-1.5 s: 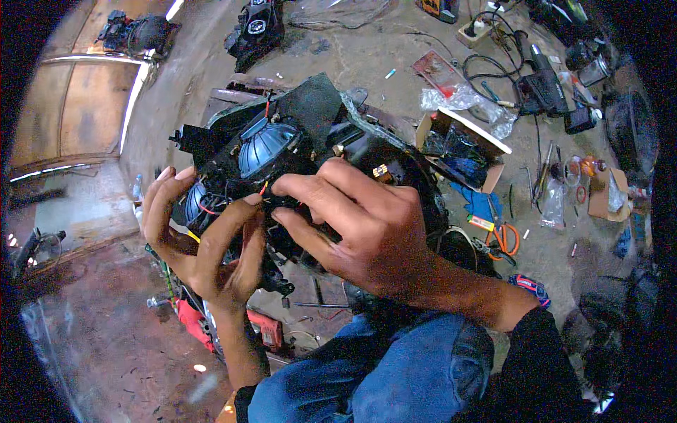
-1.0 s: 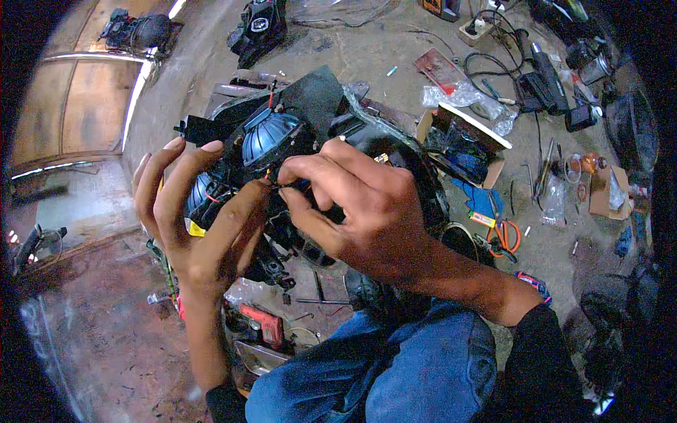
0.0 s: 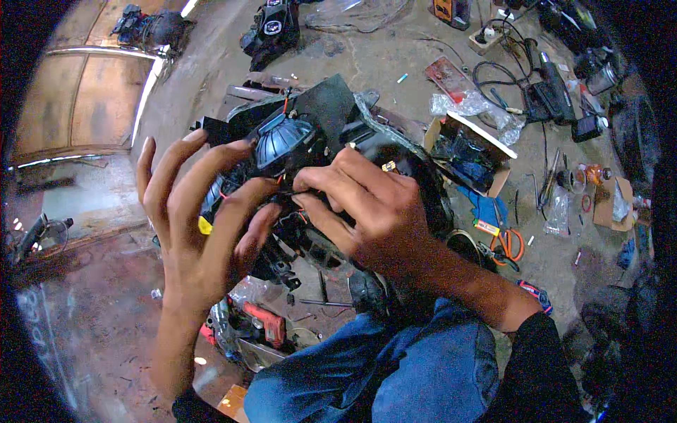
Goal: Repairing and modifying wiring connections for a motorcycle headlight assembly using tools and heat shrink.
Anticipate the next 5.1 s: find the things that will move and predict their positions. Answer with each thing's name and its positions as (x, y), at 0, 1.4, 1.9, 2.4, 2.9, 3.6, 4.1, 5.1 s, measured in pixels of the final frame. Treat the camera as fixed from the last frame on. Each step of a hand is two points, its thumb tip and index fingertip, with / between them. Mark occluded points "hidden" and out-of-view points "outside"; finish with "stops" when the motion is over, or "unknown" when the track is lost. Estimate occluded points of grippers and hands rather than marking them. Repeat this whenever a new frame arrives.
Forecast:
red, yellow and black headlight wires: (287, 195) (281, 190) (288, 191) (283, 184) (280, 186) (287, 188) (289, 188) (300, 188)
left hand: (259, 202)/(259, 187) (259, 192)/(253, 182) (265, 197)/(259, 185) (256, 197)/(251, 181) (262, 190)/(250, 179) (260, 191)/(248, 181) (269, 195)/(262, 180) (279, 182)/(286, 127)
right hand: (302, 204)/(302, 187) (314, 209)/(292, 193) (306, 204)/(305, 185) (300, 196)/(290, 177) (305, 196)/(287, 176) (311, 196)/(306, 175) (308, 203)/(297, 177) (318, 205)/(307, 176)

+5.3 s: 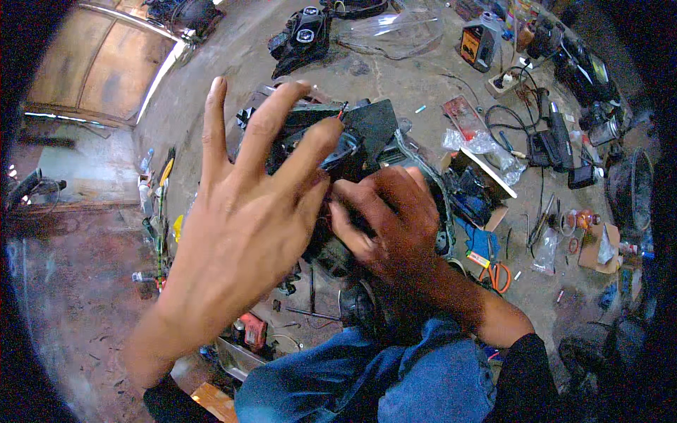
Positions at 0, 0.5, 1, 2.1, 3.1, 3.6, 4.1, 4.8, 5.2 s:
red, yellow and black headlight wires: (330, 192) (325, 193) (326, 187) (327, 187) (338, 183) (345, 183) (335, 185) (351, 181) (340, 180)
left hand: (312, 188)/(318, 158) (301, 191)/(295, 176) (299, 197)/(298, 180) (310, 203)/(297, 178) (317, 201)/(308, 182) (315, 198)/(305, 178) (316, 200)/(310, 180) (311, 199)/(306, 176) (305, 197)/(298, 177)
right hand: (341, 205)/(341, 189) (339, 206)/(339, 189) (335, 213)/(336, 178) (350, 198)/(343, 178) (349, 195)/(350, 180) (354, 200)/(356, 185) (344, 201)/(339, 182) (376, 200)/(379, 181) (367, 196)/(362, 177)

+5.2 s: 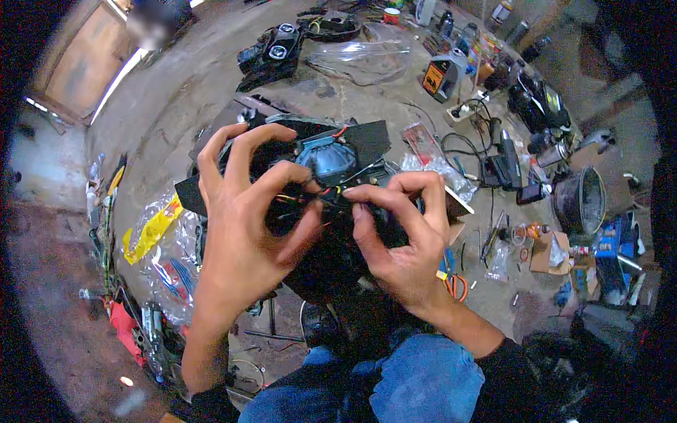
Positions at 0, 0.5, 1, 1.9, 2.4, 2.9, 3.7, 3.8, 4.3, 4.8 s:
yellow-orange lighter with green top: (442, 276) (442, 276) (442, 276) (442, 276) (442, 276) (442, 276) (446, 277) (447, 277) (407, 273) (381, 256)
red, yellow and black headlight wires: (331, 194) (315, 196) (304, 197) (312, 197) (319, 198) stops
left hand: (297, 209)/(294, 187) (280, 209)/(272, 192) (284, 206)/(277, 187) (289, 207)/(283, 188) (278, 201)/(268, 178) (163, 249)/(143, 212) (196, 319)/(193, 307) (209, 333)/(204, 325) (323, 319)/(322, 315) (329, 308)/(326, 302)
right hand: (359, 209)/(359, 190) (346, 212)/(346, 197) (322, 220)/(325, 201) (342, 219)/(349, 198) (452, 252)/(458, 236) (460, 303)/(465, 296) (436, 280)/(442, 270) (450, 268)/(453, 265) (457, 246)/(450, 212) (433, 238)/(433, 198)

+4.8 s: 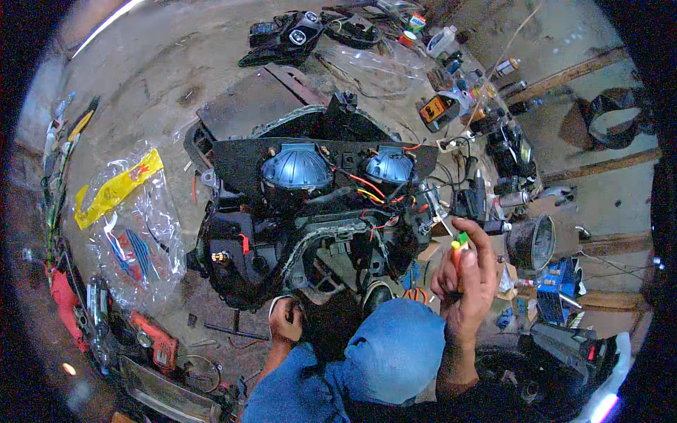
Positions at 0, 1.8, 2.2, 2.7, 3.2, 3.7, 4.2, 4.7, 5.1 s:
yellow-orange lighter with green top: (458, 259) (414, 234) (418, 238) (415, 235) (416, 236) (419, 238) (418, 236) (482, 275) (415, 302)
right hand: (465, 251)/(458, 220) (415, 227)/(419, 216) (420, 230)/(425, 221) (415, 228)/(419, 217) (419, 224)/(422, 217) (421, 227)/(424, 220) (421, 226)/(425, 218) (483, 265)/(479, 255) (413, 300)/(417, 296)

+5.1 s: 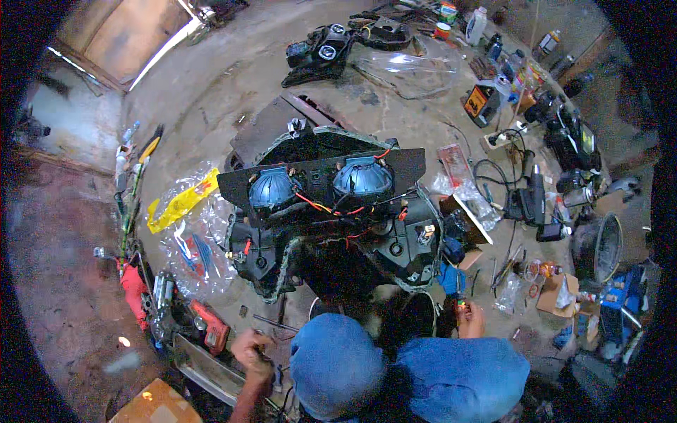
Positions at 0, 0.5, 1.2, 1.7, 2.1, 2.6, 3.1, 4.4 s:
yellow-orange lighter with green top: (462, 310) (441, 298) (443, 301) hidden hidden hidden hidden hidden
red, yellow and black headlight wires: (336, 211) (336, 211) (336, 211) (360, 233) (360, 227) (356, 224) (368, 227) (375, 224)
small black heat shrink tube: hidden hidden (338, 183) (355, 188) (351, 181) (347, 176) (349, 177) (372, 225)
left hand: (258, 343)/(269, 343) (306, 214)/(296, 183) (328, 194)/(322, 176) (340, 196)/(346, 181) (340, 194)/(340, 175) (339, 187)/(336, 167) (338, 188)/(337, 169) (350, 233)/(358, 220)
right hand: (461, 308)/(466, 304) (446, 299)/(447, 293) (479, 287)/(490, 273) (391, 256)/(383, 235) (386, 237)/(385, 223) (382, 243)/(377, 224) (393, 230)/(396, 221) (384, 233)/(387, 222)

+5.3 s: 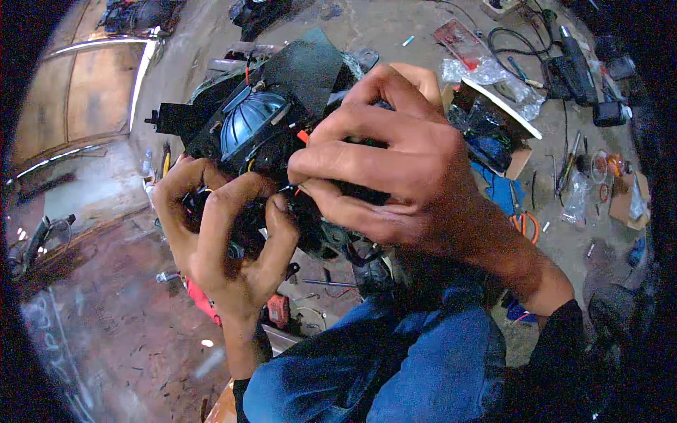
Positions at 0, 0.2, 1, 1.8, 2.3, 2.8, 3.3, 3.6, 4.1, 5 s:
left hand: (271, 204)/(251, 181) (265, 206)/(249, 183) (261, 207)/(246, 180) (259, 208)/(248, 182) (261, 206)/(244, 181) (257, 206)/(246, 180) (264, 206)/(250, 180) (261, 209)/(247, 180) (262, 206)/(244, 179) (268, 200)/(247, 178)
right hand: (319, 186)/(305, 169) (318, 192)/(303, 168) (324, 184)/(305, 169) (316, 188)/(309, 172) (314, 182)/(302, 171) (311, 182)/(298, 170) (315, 184)/(302, 172) (304, 194)/(298, 174) (314, 184)/(301, 172) (319, 189)/(310, 173)

